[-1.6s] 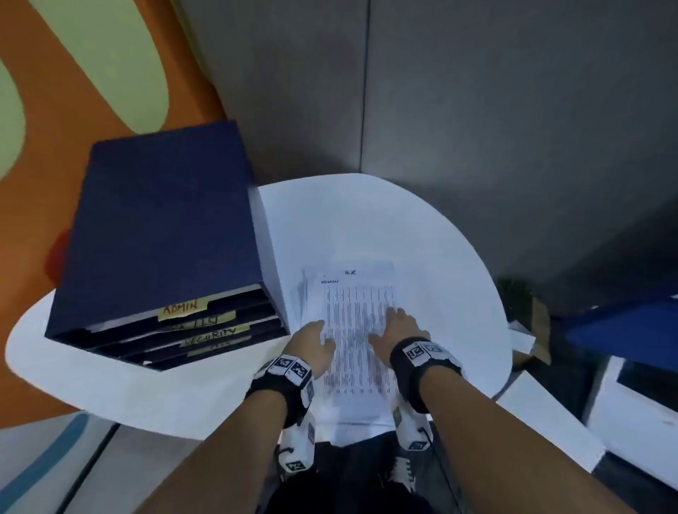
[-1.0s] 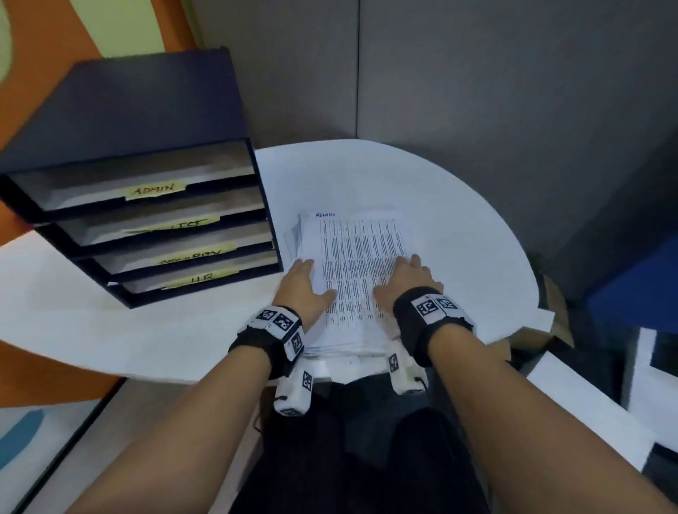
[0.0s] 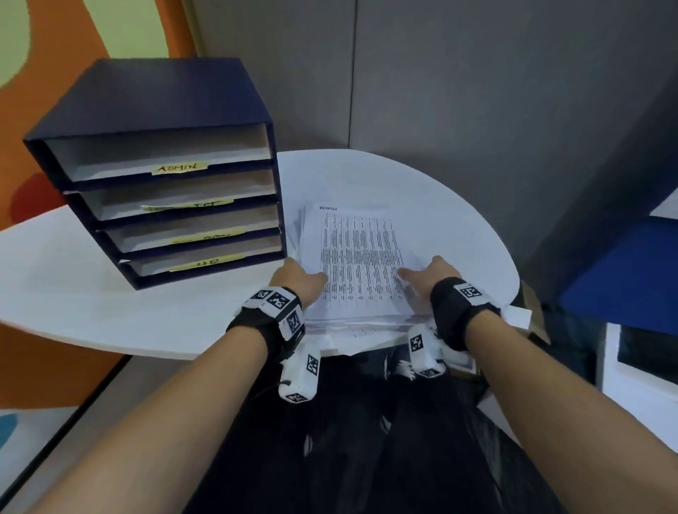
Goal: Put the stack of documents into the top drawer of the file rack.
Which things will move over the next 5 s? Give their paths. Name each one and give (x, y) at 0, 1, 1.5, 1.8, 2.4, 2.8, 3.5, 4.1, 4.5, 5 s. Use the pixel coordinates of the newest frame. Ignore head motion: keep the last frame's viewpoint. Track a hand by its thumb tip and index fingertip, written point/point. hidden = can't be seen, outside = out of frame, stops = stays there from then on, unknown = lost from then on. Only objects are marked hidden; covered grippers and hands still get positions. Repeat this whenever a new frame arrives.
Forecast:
printed document bundle marked ADMIN in blue: (358, 262) (336, 271) (295, 262) (274, 292) (257, 277) (266, 279) (198, 220) (173, 162) (173, 148) (174, 150)
left hand: (323, 272)/(294, 262) (291, 267)/(285, 285) (239, 292)/(253, 290) (217, 279)/(223, 295) (178, 246)/(190, 262) (181, 248)/(208, 248) (96, 249)/(160, 244) (92, 178)/(115, 191) (88, 148)/(101, 163) (90, 155)/(87, 138)
right hand: (401, 270)/(429, 267) (375, 280)/(406, 270) (343, 238)/(340, 236) (320, 265)/(320, 252) (297, 234)/(292, 224) (321, 227)/(302, 204) (263, 170)/(239, 155) (255, 176)/(253, 179) (235, 157)/(228, 157) (222, 148)/(225, 149)

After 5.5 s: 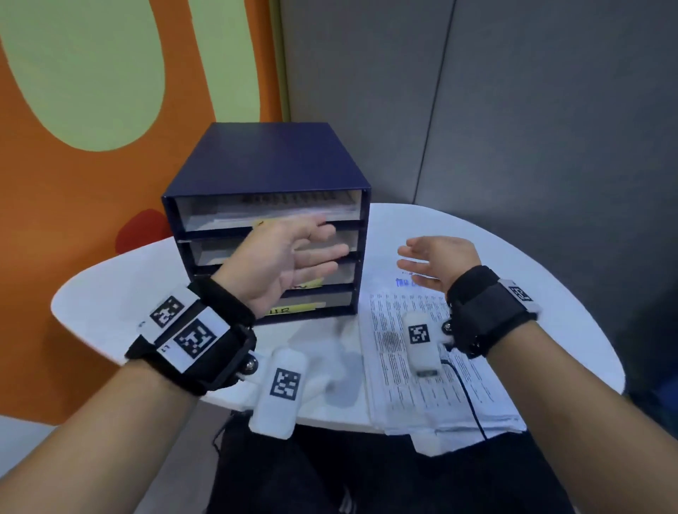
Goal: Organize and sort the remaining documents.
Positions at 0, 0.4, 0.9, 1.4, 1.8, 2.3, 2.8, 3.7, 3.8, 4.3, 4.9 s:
printed document bundle marked ADMIN in black: hidden hidden hidden hidden hidden hidden hidden hidden (391, 278) (400, 300) (389, 300)
loose pile of assorted printed documents: (429, 360) (429, 360) (429, 360) (419, 357) (426, 357) (428, 355) (433, 356) (426, 362) (431, 361) (441, 368) (452, 383)
left hand: (321, 232)/(332, 224) (409, 315)/(414, 298) (383, 295)/(394, 261) (379, 306)/(391, 303) (385, 303)/(385, 296) (371, 296)/(386, 301) (406, 317)/(387, 295) (392, 286)/(391, 280) (394, 282)/(394, 277) (376, 275)/(388, 280) (371, 215)/(381, 221)
right hand: (413, 246)/(405, 245) (435, 343)/(443, 326) (437, 347)/(445, 322) (430, 337)/(407, 294) (422, 335)/(417, 290) (439, 323)/(423, 274) (438, 337)/(411, 283) (415, 332)/(400, 292) (422, 335)/(406, 310) (450, 322)/(422, 310) (439, 317)/(414, 312)

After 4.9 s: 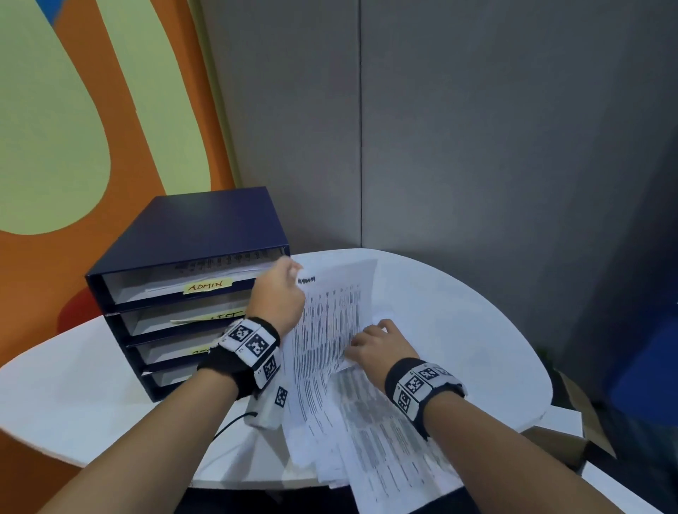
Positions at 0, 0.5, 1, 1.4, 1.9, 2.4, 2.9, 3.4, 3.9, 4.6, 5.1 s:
printed document bundle marked ADMIN in black: (323, 344) (285, 264) (303, 266) (290, 343) (200, 364) (204, 299) (205, 267) (211, 273) stops
loose pile of assorted printed documents: (381, 419) (354, 390) (363, 402) (363, 402) (363, 402) (363, 402) (363, 402) (363, 402) (363, 402) (363, 402) (363, 393)
left hand: (289, 268)/(301, 273) (213, 194)/(230, 199) (203, 186)/(207, 178) (216, 308)/(218, 327) (117, 332)/(133, 340) (139, 324)/(140, 342) (135, 278)/(145, 283) (195, 293)/(199, 283) (335, 327)/(340, 321) (332, 332)/(330, 313) (317, 340)/(333, 338)
right hand: (371, 354)/(350, 352) (356, 320)/(343, 292) (352, 242)/(347, 243) (330, 298)/(324, 288) (245, 346)/(242, 353) (253, 268)/(257, 275) (245, 258)/(249, 263) (261, 267)/(265, 258) (356, 358)/(356, 338) (383, 394)/(380, 366) (382, 407)/(383, 378)

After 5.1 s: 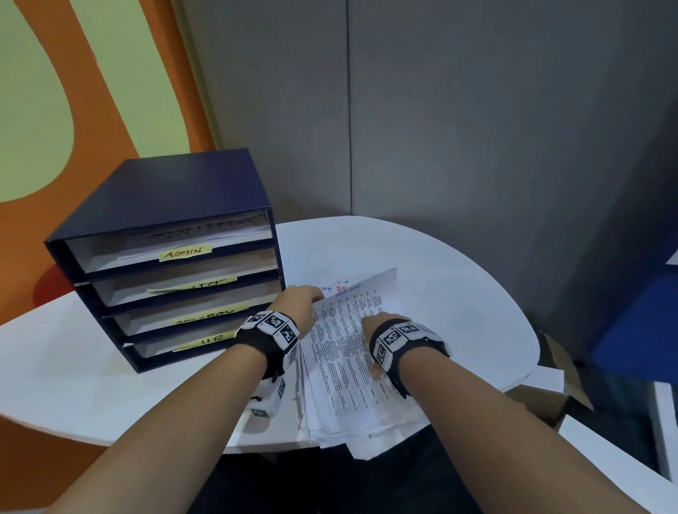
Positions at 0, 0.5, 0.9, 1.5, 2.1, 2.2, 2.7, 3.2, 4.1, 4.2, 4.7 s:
left hand: (306, 308)/(323, 304) (300, 290)/(303, 292) (297, 295)/(305, 296) (299, 319)/(307, 322) (322, 299)/(319, 278) (322, 301)/(319, 278) (316, 325)/(320, 326) (329, 308)/(320, 281) (311, 302)/(308, 286) (312, 303)/(305, 281) (306, 303)/(306, 293)
right hand: (373, 371)/(374, 343) (373, 371)/(378, 342) (375, 368)/(377, 342) (357, 335)/(336, 297) (369, 348)/(348, 312) (371, 349)/(350, 314) (366, 347)/(354, 299) (368, 333)/(358, 307) (369, 347)/(354, 308) stops

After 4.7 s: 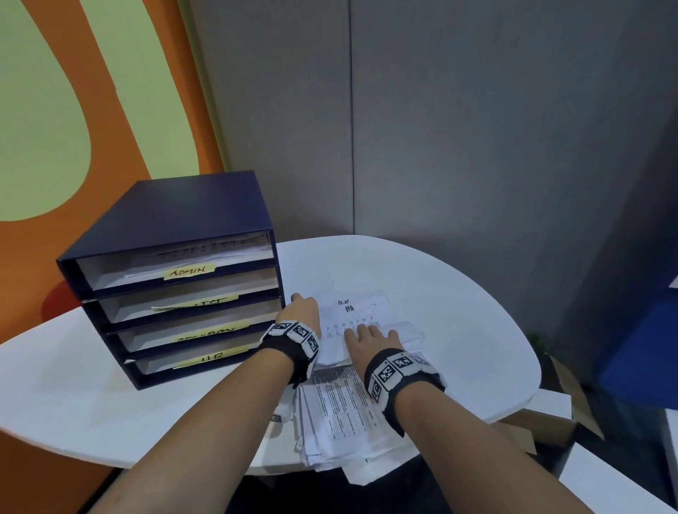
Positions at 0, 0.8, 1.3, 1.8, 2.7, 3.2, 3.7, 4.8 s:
left hand: (306, 322)/(306, 311) (314, 345)/(319, 346) (305, 319)/(321, 327) (308, 320)/(311, 305) (314, 349)/(319, 354) (323, 320)/(326, 302) (312, 311)/(320, 309) (326, 311)/(319, 295)
right hand: (365, 368)/(353, 328) (362, 362)/(351, 327) (361, 353)/(347, 324) (365, 353)/(353, 332) (359, 347)/(345, 303) (369, 349)/(362, 333) (366, 352)/(360, 328) (376, 365)/(371, 339)

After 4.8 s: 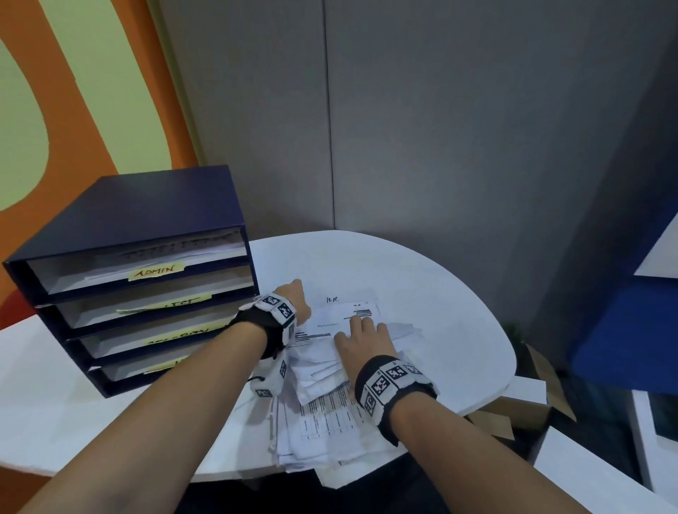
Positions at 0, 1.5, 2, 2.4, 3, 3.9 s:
left hand: (305, 308)/(297, 292) (306, 302)/(310, 306) (305, 322)/(307, 287) (319, 333)/(304, 317) (309, 328)/(314, 329) (313, 307)/(313, 300)
right hand: (355, 361)/(350, 335) (354, 356)/(347, 329) (356, 371)/(352, 328) (354, 383)/(352, 330) (355, 358)/(346, 295) (358, 372)/(360, 336)

